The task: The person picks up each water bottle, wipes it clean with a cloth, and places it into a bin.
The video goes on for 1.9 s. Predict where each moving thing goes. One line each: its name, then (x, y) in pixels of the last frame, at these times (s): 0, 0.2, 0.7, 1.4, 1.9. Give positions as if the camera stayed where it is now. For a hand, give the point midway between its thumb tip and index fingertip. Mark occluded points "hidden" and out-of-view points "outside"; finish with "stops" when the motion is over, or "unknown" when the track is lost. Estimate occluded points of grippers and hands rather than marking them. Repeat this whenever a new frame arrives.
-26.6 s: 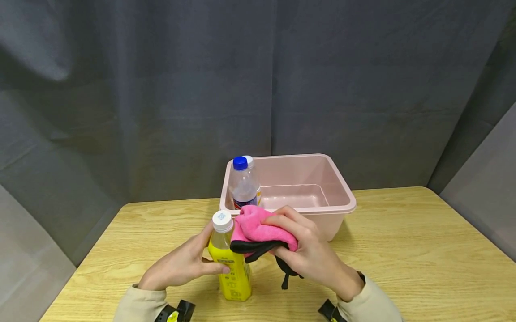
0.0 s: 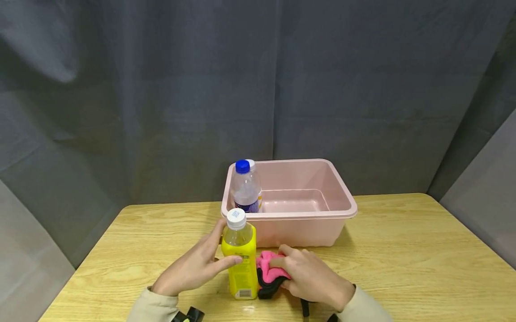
pink and black cloth: (271, 273) (272, 259) (270, 234) (271, 249) (270, 278)
right hand: (283, 274) (282, 260) (279, 239) (279, 257) (281, 284)

